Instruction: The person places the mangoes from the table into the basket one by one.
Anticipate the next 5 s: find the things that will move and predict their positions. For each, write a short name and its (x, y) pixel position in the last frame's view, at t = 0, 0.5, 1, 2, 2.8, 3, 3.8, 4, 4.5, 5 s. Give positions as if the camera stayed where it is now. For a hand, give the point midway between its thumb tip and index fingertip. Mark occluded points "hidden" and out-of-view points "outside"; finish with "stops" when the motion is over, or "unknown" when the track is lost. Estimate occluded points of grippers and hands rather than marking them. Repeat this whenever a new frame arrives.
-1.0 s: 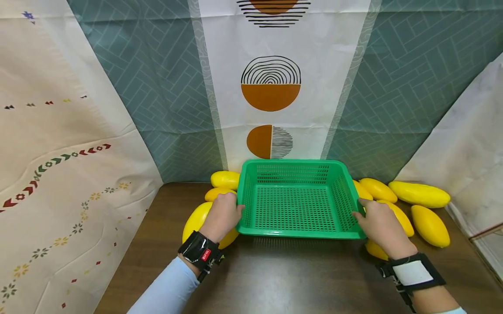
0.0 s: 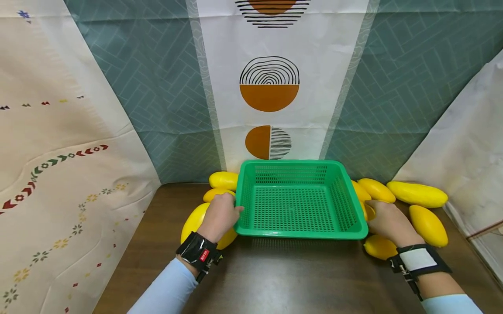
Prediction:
yellow mango: (370, 212) (366, 210) (369, 204) (320, 199) (318, 222) stops
right hand: (362, 212) (361, 215) (368, 207) (319, 199) (318, 219) (318, 220) (317, 223) (317, 223) (343, 204) (374, 228)

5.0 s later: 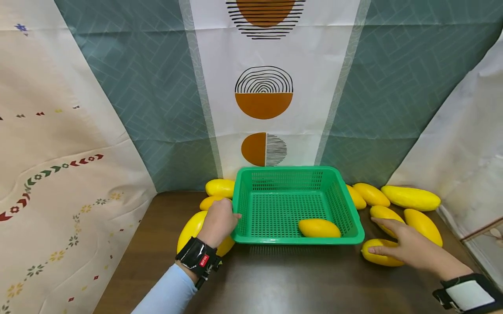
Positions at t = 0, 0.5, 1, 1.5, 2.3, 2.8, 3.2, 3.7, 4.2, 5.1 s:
yellow mango: (382, 252) (378, 249) (378, 246) (380, 203) (311, 195) (310, 207) stops
yellow mango: (356, 197) (356, 197) (356, 197) (356, 197) (356, 197) (356, 197) (356, 197) (356, 197) (356, 197) (348, 189)
right hand: (370, 232) (372, 252) (375, 249) (374, 206) (306, 197) (307, 206) (308, 205) (309, 198) (347, 174) (344, 190)

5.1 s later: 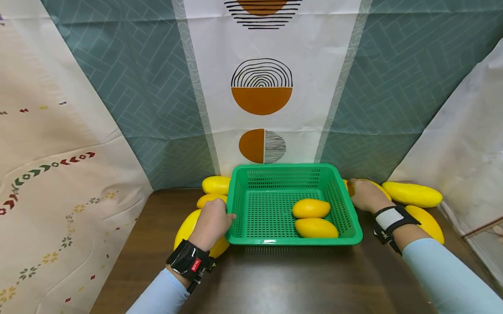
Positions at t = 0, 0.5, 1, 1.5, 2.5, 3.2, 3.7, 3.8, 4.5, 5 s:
yellow mango: (349, 188) (348, 190) (348, 192) (350, 184) (313, 166) (301, 183) (301, 187) (301, 187) (301, 191) (302, 191)
right hand: (344, 188) (346, 188) (349, 199) (349, 193) (312, 168) (299, 184) (299, 189) (299, 189) (300, 190) (302, 186)

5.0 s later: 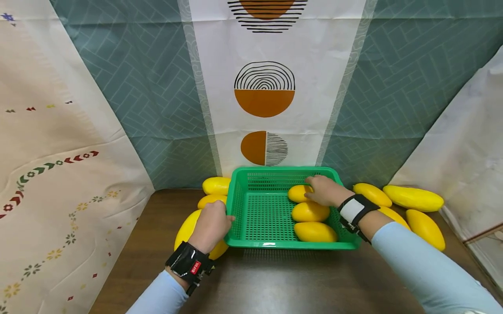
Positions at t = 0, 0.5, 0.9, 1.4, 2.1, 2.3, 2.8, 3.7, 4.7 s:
yellow mango: (373, 194) (373, 194) (373, 194) (369, 192) (367, 192) (366, 192) (362, 192) (349, 165) (286, 182)
right hand: (303, 188) (329, 166) (357, 175) (363, 189) (363, 194) (364, 194) (362, 192) (349, 166) (285, 183)

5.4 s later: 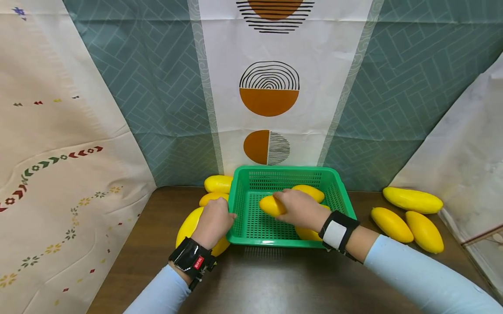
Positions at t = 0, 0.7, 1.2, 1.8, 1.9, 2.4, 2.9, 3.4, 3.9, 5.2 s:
yellow mango: (274, 206) (274, 224) (274, 227) (275, 229) (275, 229) (280, 230) stops
yellow mango: (391, 224) (391, 224) (391, 224) (391, 224) (391, 224) (391, 224) (391, 224) (391, 224) (396, 220) (377, 203)
right hand: (272, 210) (273, 228) (274, 233) (273, 232) (273, 229) (295, 200) (340, 186) (372, 200) (382, 216) (368, 204)

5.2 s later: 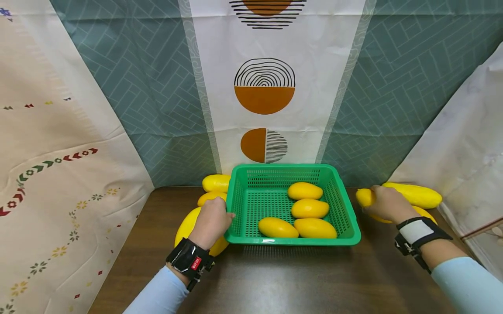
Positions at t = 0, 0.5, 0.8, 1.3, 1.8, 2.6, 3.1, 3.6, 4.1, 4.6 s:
yellow mango: (373, 202) (347, 175) (321, 167) (292, 165) (277, 184) (274, 203) (275, 208) (275, 209) stops
right hand: (366, 201) (343, 175) (318, 168) (288, 168) (271, 187) (268, 206) (271, 212) (270, 204) (289, 186) (345, 178)

